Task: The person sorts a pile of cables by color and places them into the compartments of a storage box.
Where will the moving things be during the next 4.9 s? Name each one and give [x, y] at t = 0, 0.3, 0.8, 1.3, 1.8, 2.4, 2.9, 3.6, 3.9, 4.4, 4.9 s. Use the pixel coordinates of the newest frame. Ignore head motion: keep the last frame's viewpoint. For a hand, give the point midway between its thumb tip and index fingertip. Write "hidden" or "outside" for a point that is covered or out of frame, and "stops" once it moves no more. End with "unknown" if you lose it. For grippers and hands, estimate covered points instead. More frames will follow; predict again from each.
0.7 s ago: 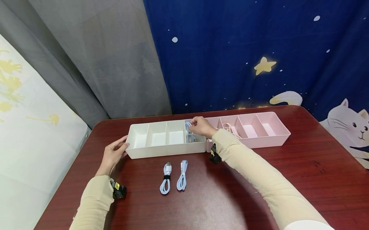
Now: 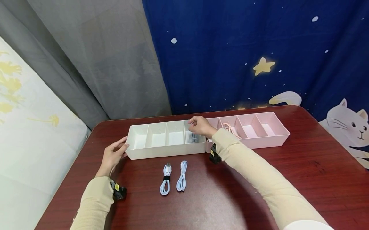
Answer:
right hand: [186, 126] [185, 127] [186, 127] [184, 132] [181, 140] [182, 152] [180, 159] [181, 166] stops

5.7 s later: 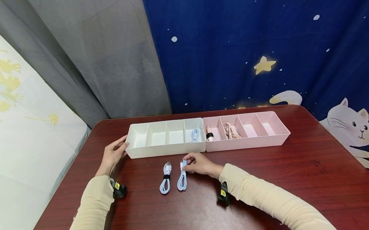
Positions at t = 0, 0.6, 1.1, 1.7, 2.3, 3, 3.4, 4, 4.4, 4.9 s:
light blue coiled cable: [183, 176] [184, 176] [185, 176] [186, 176] [185, 175] [187, 173] [188, 170] [188, 165] [187, 161] [184, 156]
right hand: [180, 166] [180, 166] [180, 167] [181, 167] [181, 165] [180, 163] [180, 159] [181, 154] [179, 150] [176, 145]

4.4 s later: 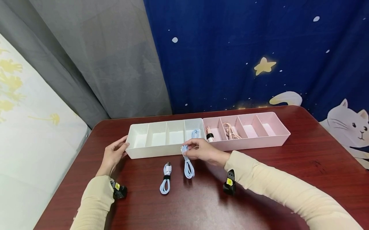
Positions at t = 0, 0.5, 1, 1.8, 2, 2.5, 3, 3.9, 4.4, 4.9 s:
light blue coiled cable: [187, 162] [184, 156] [183, 151] [179, 141] [178, 139] [178, 134] [178, 131] stops
right hand: [180, 151] [176, 146] [175, 141] [171, 130] [170, 129] [172, 125] [173, 121] stops

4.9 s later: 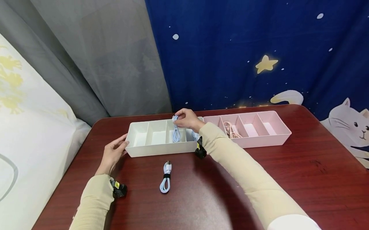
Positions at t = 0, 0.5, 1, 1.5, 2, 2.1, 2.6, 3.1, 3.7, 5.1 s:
right hand: [171, 120] [169, 122] [167, 124] [167, 126] [167, 127] [167, 127] [167, 129] stops

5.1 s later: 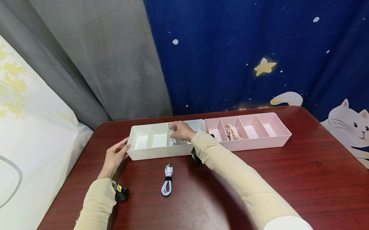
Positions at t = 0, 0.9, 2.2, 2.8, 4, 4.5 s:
right hand: [167, 133] [172, 130] [166, 144] [164, 154] [164, 165] [164, 166]

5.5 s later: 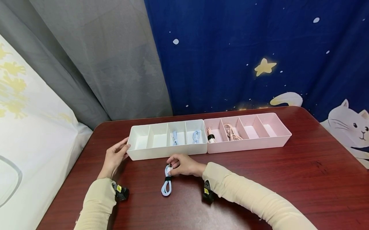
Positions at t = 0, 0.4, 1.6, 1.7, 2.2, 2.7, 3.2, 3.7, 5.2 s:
light blue cable with black strap: [167, 180] [167, 179] [168, 179] [168, 179] [168, 179] [167, 180] [167, 181] [169, 179] [167, 171]
right hand: [165, 170] [165, 170] [165, 171] [165, 171] [165, 170] [165, 171] [164, 172] [164, 170] [160, 161]

